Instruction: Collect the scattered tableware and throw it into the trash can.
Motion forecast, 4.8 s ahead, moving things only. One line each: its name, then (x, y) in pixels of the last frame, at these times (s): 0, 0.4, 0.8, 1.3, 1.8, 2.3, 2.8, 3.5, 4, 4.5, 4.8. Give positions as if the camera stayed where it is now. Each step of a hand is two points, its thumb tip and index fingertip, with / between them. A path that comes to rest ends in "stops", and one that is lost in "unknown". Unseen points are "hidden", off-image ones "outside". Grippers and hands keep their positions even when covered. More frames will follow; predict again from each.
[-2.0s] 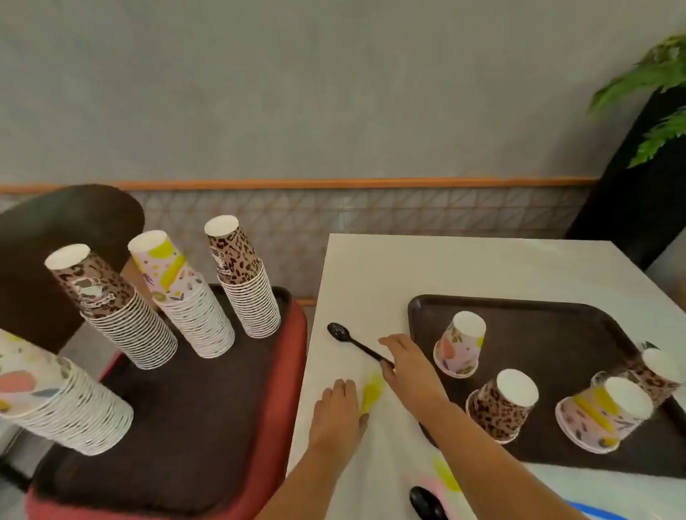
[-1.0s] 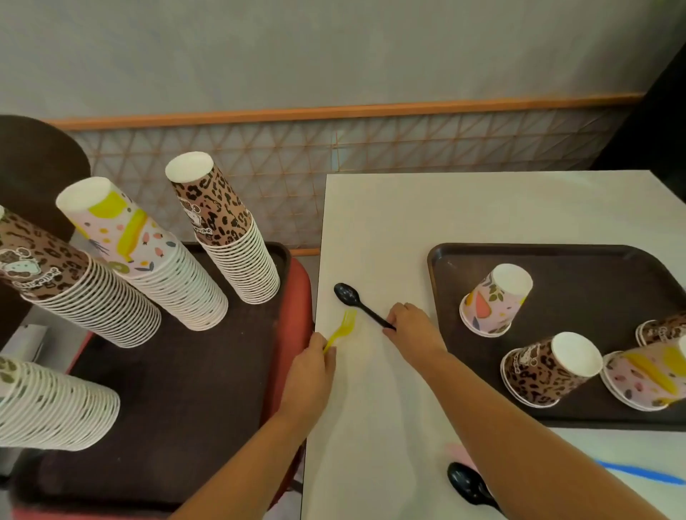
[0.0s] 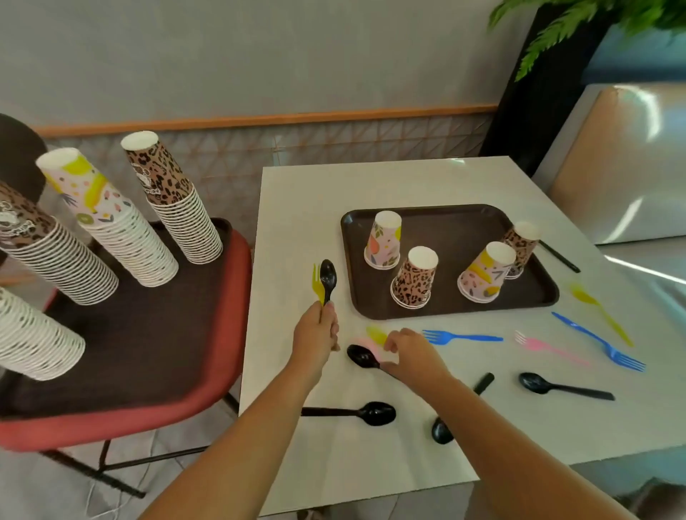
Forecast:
black plastic spoon: (328, 287) (326, 316) (327, 324) (353, 305) (342, 319) hidden hidden hidden hidden hidden hidden
yellow plastic fork: (318, 287) (314, 317) (320, 329) (345, 310) (331, 317) (316, 310) hidden hidden hidden hidden hidden
black plastic spoon: (373, 361) (379, 364) (381, 333) (376, 311) (361, 318) hidden hidden hidden hidden hidden hidden
pink plastic fork: (371, 347) (371, 347) (376, 322) (364, 306) (349, 315) hidden hidden hidden hidden hidden hidden
yellow plastic fork: (381, 338) (381, 338) (381, 338) (387, 340) (393, 342) (356, 349) (344, 333) (346, 345) hidden hidden hidden
black plastic spoon: (354, 413) (354, 413) (354, 413) (354, 413) (354, 413) (354, 413) (354, 413) (363, 417) (399, 346) hidden hidden
black plastic spoon: (469, 399) (469, 399) (469, 399) (469, 399) (469, 399) (469, 399) (469, 399) (469, 399) (469, 399) (458, 408) (458, 346)
bunch of plastic cutlery: hidden hidden hidden hidden hidden (333, 317) (340, 316) (342, 332) (385, 330) (407, 321) (400, 309)
left hand: (328, 302)/(334, 319) (332, 333)/(332, 349) (342, 339)/(347, 348) (368, 325)/(371, 338) (352, 342)/(361, 352) (342, 335)/(348, 343) (338, 340)/(345, 341) (337, 358)/(336, 366) (384, 349)/(394, 360) (409, 333)/(416, 347) (409, 320)/(407, 336)
right hand: (380, 361)/(386, 345) (391, 371)/(392, 354) (388, 348)/(386, 337) (376, 326)/(376, 335) (412, 351)/(407, 341) (354, 351)/(356, 357) (335, 370)/(344, 375) (366, 406)/(381, 382) (405, 351)/(408, 346) (459, 406)/(451, 397) (461, 348)/(454, 339)

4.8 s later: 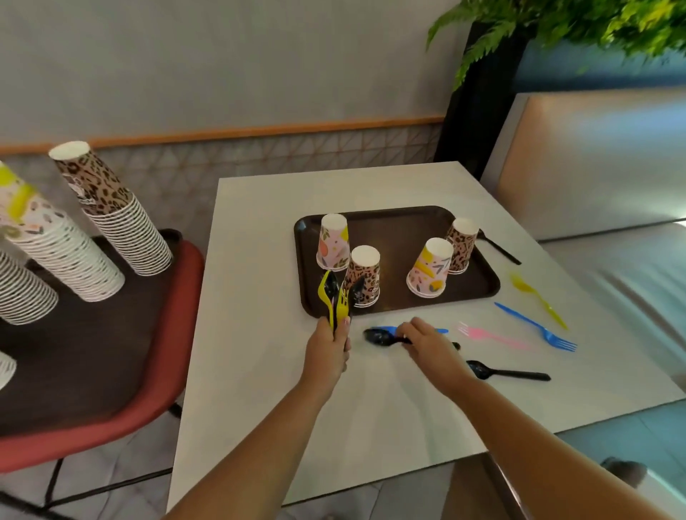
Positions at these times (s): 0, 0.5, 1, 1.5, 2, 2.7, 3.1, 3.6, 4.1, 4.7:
black plastic spoon: (402, 340) (398, 325) (471, 324) (488, 358) (492, 312) hidden hidden hidden hidden hidden
blue plastic fork: (407, 330) (388, 338) (461, 330) (490, 367) (479, 314) (467, 305) (494, 288) hidden hidden hidden
black plastic spoon: (507, 373) (507, 373) (507, 373) (492, 372) (483, 321) (469, 309) hidden hidden hidden hidden
blue plastic fork: (537, 327) (537, 327) (537, 327) (537, 327) (537, 327) (537, 327) (537, 327) (537, 327) (529, 338) (540, 321)
bunch of plastic cutlery: (338, 305) (344, 288) (404, 295) (436, 307) (433, 325) (444, 311) (480, 297) (474, 286) (480, 276) (510, 283)
left hand: (346, 315)/(345, 330) (355, 298)/(348, 311) (420, 305)/(412, 315) (452, 315)/(446, 329) (450, 332)/(448, 339) (462, 311)/(456, 319) (497, 300)/(498, 300) (488, 286)/(483, 293) (493, 283)/(492, 289) (520, 291)/(524, 292)
right hand: (403, 341)/(397, 333) (397, 323)/(398, 318) (471, 338)/(470, 327) (499, 371)/(488, 355) (493, 335)/(492, 318) (471, 320)/(471, 323) (491, 318)/(487, 310) (500, 329)/(487, 317) (517, 333)/(507, 323) (559, 336)/(554, 304)

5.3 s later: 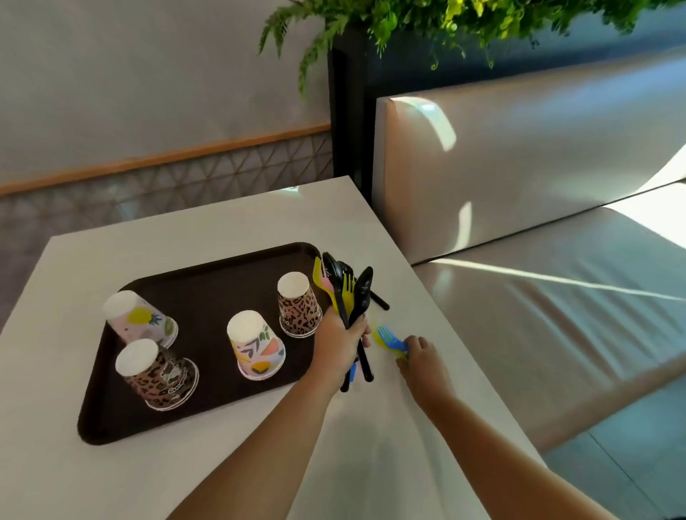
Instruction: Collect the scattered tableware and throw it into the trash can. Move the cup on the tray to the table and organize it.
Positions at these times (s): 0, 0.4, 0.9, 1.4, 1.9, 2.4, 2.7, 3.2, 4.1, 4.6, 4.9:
blue plastic fork: (394, 342) (376, 274) (345, 274) (408, 303) (516, 438) outside outside outside hidden hidden hidden
yellow plastic fork: (384, 343) (368, 275) (387, 281) (409, 288) (529, 417) outside outside outside hidden hidden hidden
black plastic spoon: (377, 299) (377, 299) (362, 291) (403, 273) (523, 397) outside outside hidden hidden hidden hidden
bunch of plastic cutlery: (347, 306) (347, 284) (344, 286) (360, 306) (458, 413) outside outside outside hidden hidden hidden
left hand: (361, 314)/(364, 320) (360, 294)/(363, 297) (358, 291)/(359, 295) (374, 312)/(375, 314) (477, 429)/(469, 427) outside outside outside outside outside outside/(586, 518)
right hand: (401, 356)/(405, 343) (379, 292)/(382, 287) (363, 291)/(366, 288) (400, 305)/(389, 310) (506, 442)/(489, 428) outside outside outside outside outside outside/(634, 493)

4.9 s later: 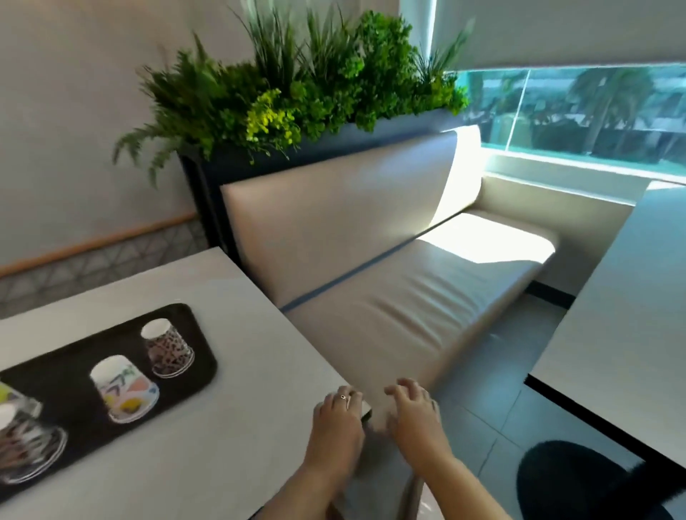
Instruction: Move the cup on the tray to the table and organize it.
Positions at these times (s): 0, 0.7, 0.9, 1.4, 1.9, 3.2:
left hand: (357, 439)/(364, 412) (35, 416)/(12, 388) outside outside unknown
right hand: (388, 410)/(381, 382) (116, 382)/(119, 334) (2, 435)/(12, 374) outside unknown

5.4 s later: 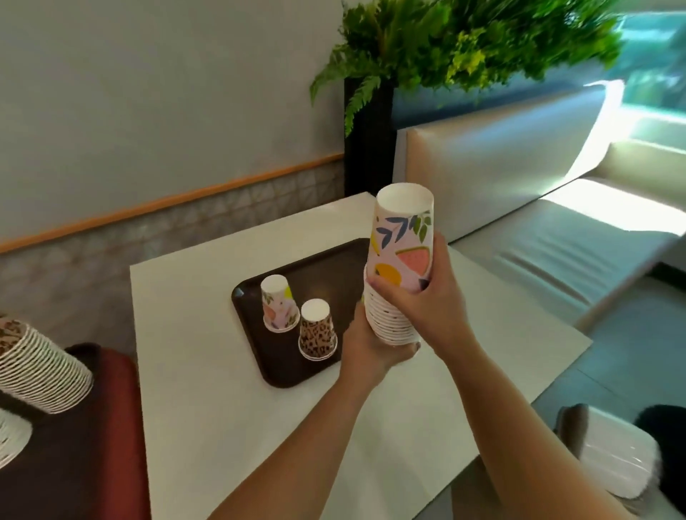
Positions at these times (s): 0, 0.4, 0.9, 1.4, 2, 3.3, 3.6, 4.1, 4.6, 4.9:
stack of pink watermelon-print paper cups: (398, 268) (462, 260) (473, 273) (477, 270) stops
stack of pink and yellow kiwi-print paper cups: (11, 437) (11, 437) (11, 437) (11, 437) (11, 437) (11, 437) (11, 437) outside (46, 379) (45, 375)
left hand: (412, 350)/(380, 297) (486, 312)/(455, 275) (495, 308)/(469, 282) (496, 304)/(454, 276) (388, 228)/(363, 210) outside outside outside (32, 434)/outside (41, 434)/outside
right hand: (364, 281)/(406, 226) (461, 258)/(484, 217) (482, 264)/(493, 234) (490, 256)/(510, 221) (418, 190)/(419, 163) outside outside outside outside outside

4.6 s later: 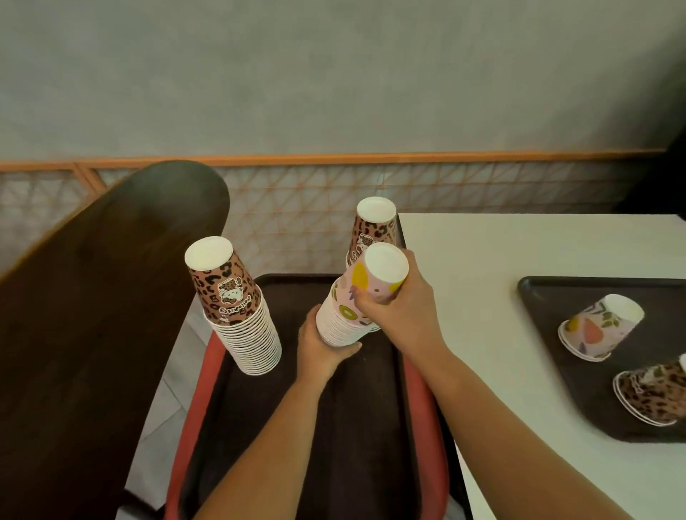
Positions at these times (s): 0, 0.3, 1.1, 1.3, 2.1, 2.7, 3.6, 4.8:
stack of pink and yellow kiwi-print paper cups: (359, 298) (368, 296) (596, 304) outside outside outside outside hidden
left hand: (366, 349)/(328, 307) (370, 352)/(334, 312) (639, 425)/(554, 349) outside/(663, 368) outside outside outside (615, 324)/(551, 271)
right hand: (351, 293)/(376, 250) (359, 290)/(388, 247) outside outside outside outside outside (665, 338)/(676, 256)

